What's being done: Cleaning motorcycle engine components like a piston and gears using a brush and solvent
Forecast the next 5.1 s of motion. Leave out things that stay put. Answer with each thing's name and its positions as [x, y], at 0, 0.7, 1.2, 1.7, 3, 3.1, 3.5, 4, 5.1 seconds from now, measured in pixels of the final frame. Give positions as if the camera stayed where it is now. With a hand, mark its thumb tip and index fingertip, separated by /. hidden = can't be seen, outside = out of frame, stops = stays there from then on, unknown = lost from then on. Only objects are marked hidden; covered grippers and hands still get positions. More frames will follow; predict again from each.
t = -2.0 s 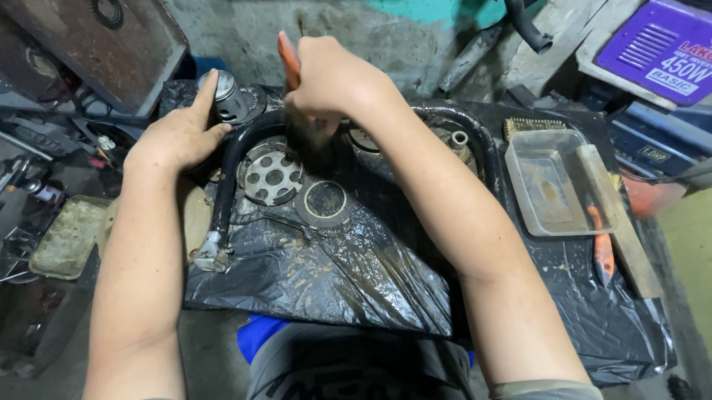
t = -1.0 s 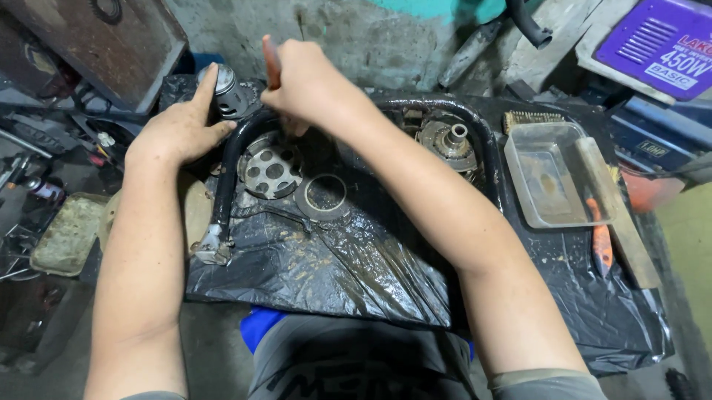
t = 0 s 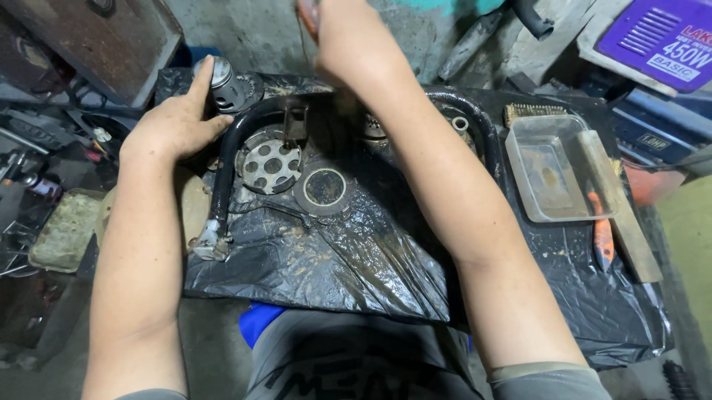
orange-handled paintbrush: [323, 44] [260, 71] [251, 84] [224, 138] [346, 25] [319, 36] [286, 97] [241, 95] [224, 180]
right hand: [336, 60]/[323, 35] [258, 90]/[275, 81] [243, 100]/[245, 101] [217, 155]/[211, 150] [364, 53]/[359, 42] [342, 61]/[343, 55] [280, 110]/[280, 118] [242, 103]/[219, 96] [226, 200]/[201, 196]

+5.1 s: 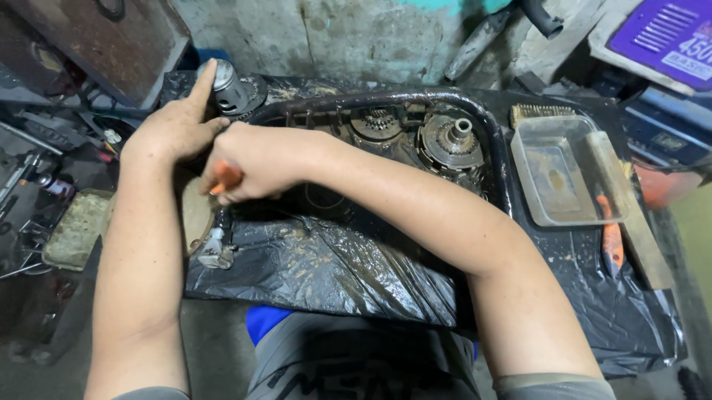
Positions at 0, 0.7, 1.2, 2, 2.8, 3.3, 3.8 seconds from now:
orange-handled paintbrush: [224, 181] [370, 61] [498, 66] [288, 98] [326, 85] [353, 76] [362, 69]
left hand: [225, 121]/[215, 57] [231, 124]/[213, 58] [233, 126]/[213, 58] [234, 107]/[219, 58] [299, 108]/[291, 105] stops
right hand: [225, 202]/[201, 198] [353, 51]/[366, 59] [495, 64]/[498, 85] [301, 107]/[315, 101] unknown

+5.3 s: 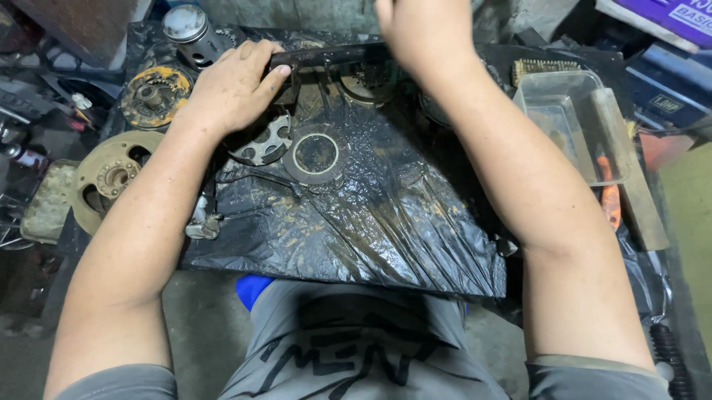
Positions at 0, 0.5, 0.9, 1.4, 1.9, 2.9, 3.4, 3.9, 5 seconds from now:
orange-handled paintbrush: hidden [354, 12] [349, 14] [343, 17] [343, 14] [305, 74] [342, 14] hidden [371, 12]
left hand: [284, 70]/[278, 58] [305, 113]/[284, 50] [304, 113]/[283, 49] [303, 113]/[284, 49] [304, 114]/[285, 50] [296, 114]/[284, 50] [302, 113]/[283, 47] stops
right hand: [374, 2]/[383, 9] [350, 9]/[360, 16] unknown

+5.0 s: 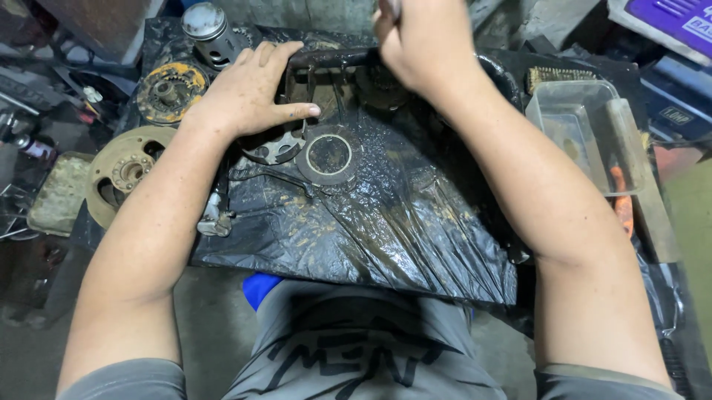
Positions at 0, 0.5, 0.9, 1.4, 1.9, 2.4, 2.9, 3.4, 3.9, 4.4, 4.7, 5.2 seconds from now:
orange-handled paintbrush: [392, 13] [331, 58] [392, 9] [350, 33] outside [350, 37] outside [357, 31] [364, 21] outside [371, 6] outside
right hand: [378, 14]/[381, 32] [319, 54]/[318, 56] [387, 13]/[398, 26] [331, 35]/[342, 33] [390, 2]/[398, 2] [330, 34]/[347, 31] outside [333, 28]/[348, 26] [346, 22]/[361, 21] [386, 6]/outside [353, 11]/[366, 19] [385, 7]/[398, 1]

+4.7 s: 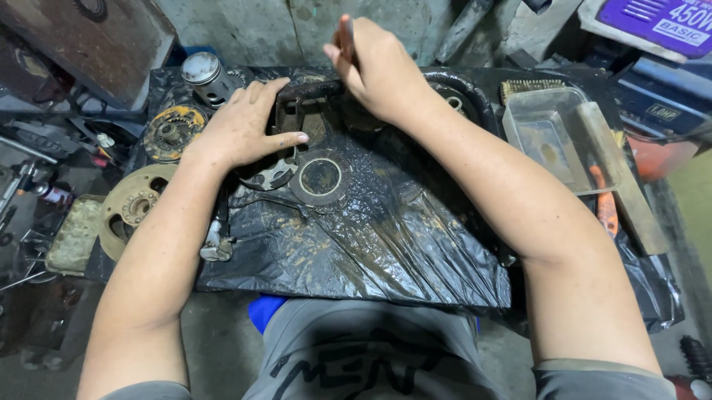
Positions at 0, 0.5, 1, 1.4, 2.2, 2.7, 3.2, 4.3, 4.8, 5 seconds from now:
orange-handled paintbrush: [346, 42] [352, 20] [339, 44] [341, 56] [344, 50] [354, 31] [321, 73] [342, 48] [343, 38] [369, 28]
right hand: [330, 48]/[343, 53] [360, 41]/[371, 34] [342, 53]/[356, 46] [319, 62]/[336, 60] [331, 57]/[345, 58] [359, 48]/[368, 33] [338, 81]/[346, 68] [349, 57]/[355, 54] [353, 53]/[363, 50] [374, 41]/[385, 35]

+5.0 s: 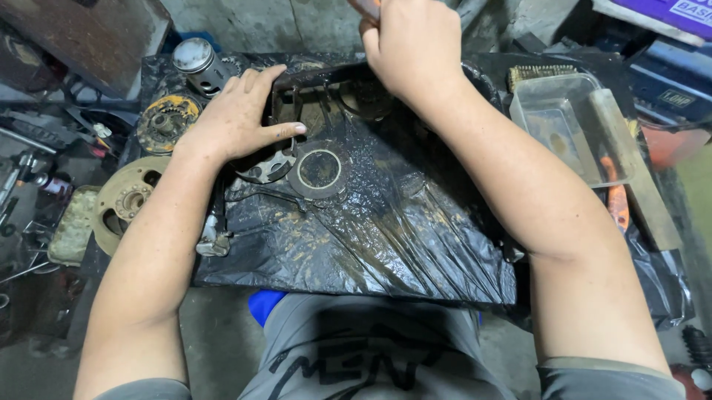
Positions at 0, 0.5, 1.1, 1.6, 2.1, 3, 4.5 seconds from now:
orange-handled paintbrush: [367, 9] [343, 37] [360, 32] [346, 23] [344, 13] [334, 42] [331, 75]
right hand: [373, 23]/[385, 17] [338, 43]/[351, 53] [343, 20]/[361, 33] [341, 29]/[356, 38] [361, 36]/[376, 28] [340, 52]/[344, 46] [326, 71]/[322, 66]

